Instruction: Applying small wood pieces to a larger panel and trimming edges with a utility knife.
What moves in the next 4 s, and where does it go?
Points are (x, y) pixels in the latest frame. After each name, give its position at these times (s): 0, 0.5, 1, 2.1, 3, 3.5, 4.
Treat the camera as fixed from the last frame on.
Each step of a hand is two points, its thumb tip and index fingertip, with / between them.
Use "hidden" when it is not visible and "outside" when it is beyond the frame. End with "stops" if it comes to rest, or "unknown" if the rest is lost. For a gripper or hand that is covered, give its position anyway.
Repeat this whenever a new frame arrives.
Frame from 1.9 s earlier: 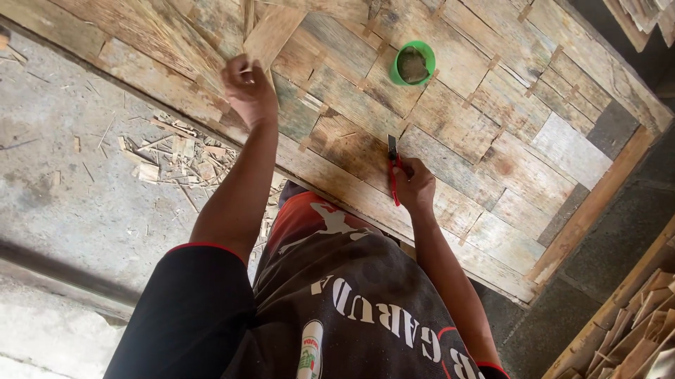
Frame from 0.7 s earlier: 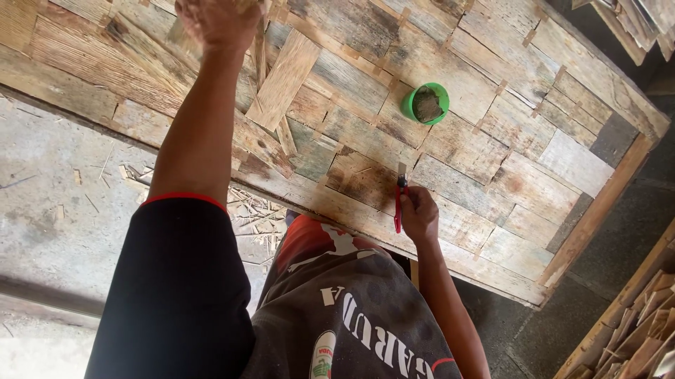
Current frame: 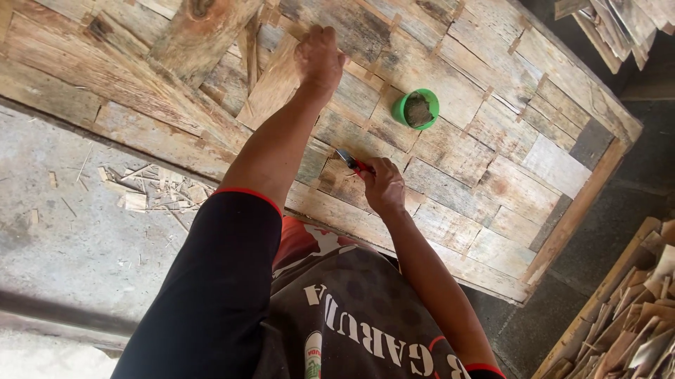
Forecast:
red utility knife: (356, 164) (365, 183) stops
small piece of brown tape: hidden (360, 79) (400, 139) (412, 121) stops
left hand: (345, 56)/(333, 45) (353, 75)/(356, 81) (391, 140)/(395, 137) (406, 113)/(365, 101) (403, 115)/(401, 97) (404, 109)/(407, 86) (402, 115)/(394, 93)
right hand: (364, 171)/(367, 165) (375, 160)/(374, 156) (405, 148)/(405, 139) (413, 125)/(430, 117) (421, 125)/(438, 117) (408, 152)/(412, 115) (425, 143)/(437, 124)

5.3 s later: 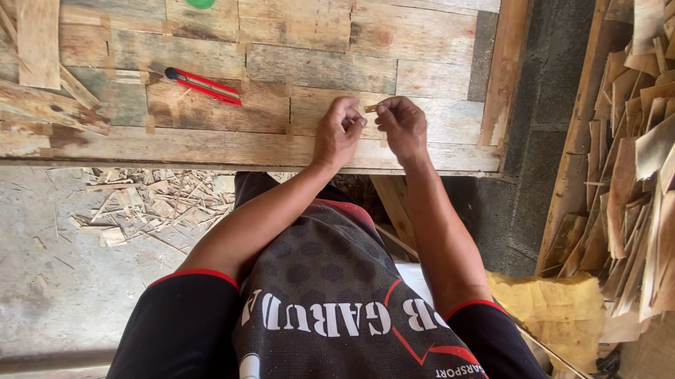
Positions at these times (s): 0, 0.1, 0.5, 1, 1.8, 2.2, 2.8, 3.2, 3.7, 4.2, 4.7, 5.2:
small piece of brown tape: (371, 108) (390, 110) (397, 106) (393, 104) (394, 104) (394, 105) (399, 103) (401, 91) hidden hidden hidden hidden
left hand: (363, 118)/(357, 102) (372, 132)/(369, 120) (370, 145)/(379, 139) (379, 141)/(383, 133) (380, 139)/(386, 128) (381, 138)/(388, 123) (381, 147)/(388, 123) (359, 165)/(362, 141) (249, 216)/(244, 218) (198, 194)/(214, 204) outside/(12, 70) outside
right hand: (379, 107)/(379, 108) (398, 108)/(398, 109) (402, 104)/(404, 105) (398, 96)/(401, 95) (400, 90)/(406, 89) (397, 91)/(407, 92) (401, 106)/(404, 89) (415, 76)/(437, 46) (402, 77)/(427, 45) (349, 80)/(367, 42) (229, 114)/(221, 78) (224, 113)/(221, 74)

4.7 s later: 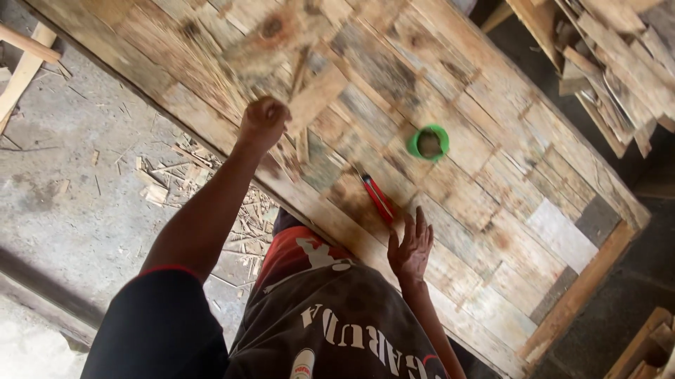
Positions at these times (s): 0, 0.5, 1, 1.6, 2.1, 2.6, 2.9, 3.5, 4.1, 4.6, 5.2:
red utility knife: (378, 198) (378, 198) (378, 198) (378, 198) (398, 214) (404, 219) (406, 224) (406, 223) (427, 218) (411, 214) (409, 210)
roll of brown paper tape: hidden hidden hidden outside (367, 117) (364, 114) (361, 113) (369, 119) stops
left hand: (285, 110)/(285, 116) outside outside (323, 27)/(329, 1) (350, 128)/(359, 121) (368, 75)/(373, 73) (375, 59)/(373, 62) (383, 151)/(382, 148) (386, 188)/(393, 181) (388, 196)/(399, 186) (390, 196)/(401, 186)
right hand: (392, 231)/(408, 211) (386, 226)/(406, 205) (384, 224)/(407, 201) (396, 221)/(409, 205) (400, 230)/(411, 219) (402, 241)/(409, 232) (400, 243)/(407, 233) (394, 232)/(403, 218) (424, 236)/(431, 223) (428, 229)/(426, 219) (430, 230)/(425, 216)

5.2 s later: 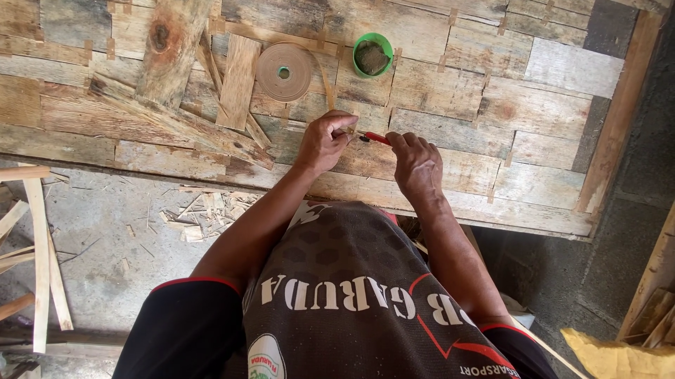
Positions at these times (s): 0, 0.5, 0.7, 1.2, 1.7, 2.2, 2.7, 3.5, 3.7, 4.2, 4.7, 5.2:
red utility knife: (376, 138) (372, 134) (374, 134) (402, 116) (398, 99) (384, 107) (385, 113) (389, 125) (385, 121) (379, 130) (378, 126) (372, 125)
left hand: (350, 135)/(355, 120) (347, 131)/(356, 117) (354, 128)/(364, 108) (358, 129)/(355, 86) (348, 126)/(343, 110) (343, 121)/(347, 110) (348, 119)/(343, 107) (350, 122)/(353, 99) (351, 123)/(355, 108) stops
right hand: (403, 146)/(392, 136) (404, 148)/(391, 137) (403, 151)/(396, 146) (392, 137)/(397, 136) (383, 122)/(389, 118) (379, 129)/(387, 120) (392, 131)/(392, 122) (399, 137)/(395, 130) stops

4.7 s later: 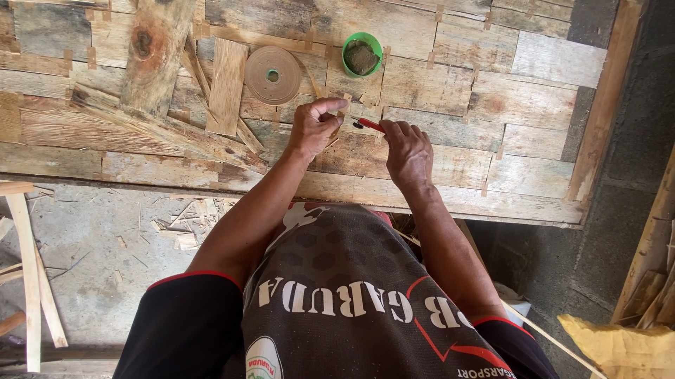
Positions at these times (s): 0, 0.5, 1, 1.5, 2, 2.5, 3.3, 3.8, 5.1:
red utility knife: (369, 124) (364, 123) (386, 104) (389, 93) (383, 95) (369, 90) (373, 84) (368, 124) (375, 95)
left hand: (341, 118)/(345, 102) (342, 118)/(346, 103) (343, 127)/(340, 87) (337, 127)/(331, 114) (337, 120)/(337, 110) (345, 128)/(336, 96) (340, 119)/(342, 114) (337, 118)/(343, 103) (345, 134)/(349, 97)
right hand: (388, 132)/(384, 125) (391, 132)/(382, 125) (374, 126)/(380, 127) (377, 115)/(380, 110) (373, 115)/(381, 112) (354, 113)/(362, 110) (369, 102)/(372, 99) (382, 132)/(382, 121) (360, 116)/(367, 114)

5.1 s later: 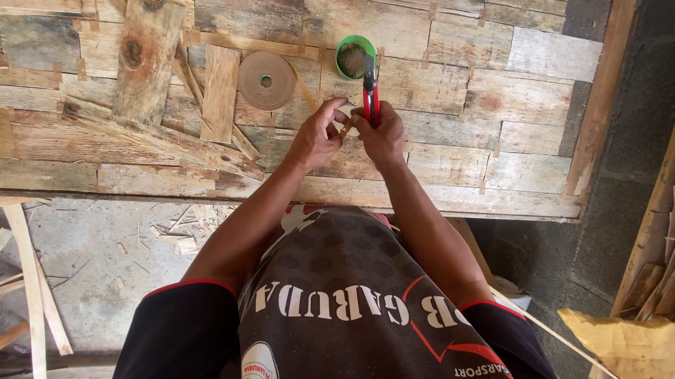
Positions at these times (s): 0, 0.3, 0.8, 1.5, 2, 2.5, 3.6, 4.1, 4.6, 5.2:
red utility knife: (370, 95) (370, 95) (369, 98) (365, 102) (375, 102) (363, 131) (356, 128) (355, 128) (349, 127) (379, 132)
left hand: (341, 135)/(344, 97) (333, 126)/(328, 112) (332, 122)/(332, 114) (331, 117)/(331, 110) (331, 118)/(330, 107) (331, 119)/(336, 102) (330, 121)/(336, 103) (329, 120)/(335, 102) (329, 123)/(339, 106) (339, 116)/(345, 103)
right hand: (356, 116)/(362, 113) (365, 114)/(368, 108) (370, 113)/(373, 106) (368, 118)/(375, 110) (371, 114)/(375, 110) (371, 140)/(372, 130) (365, 140)/(365, 126) (365, 140)/(365, 125) (364, 136)/(362, 125) (385, 143)/(384, 141)

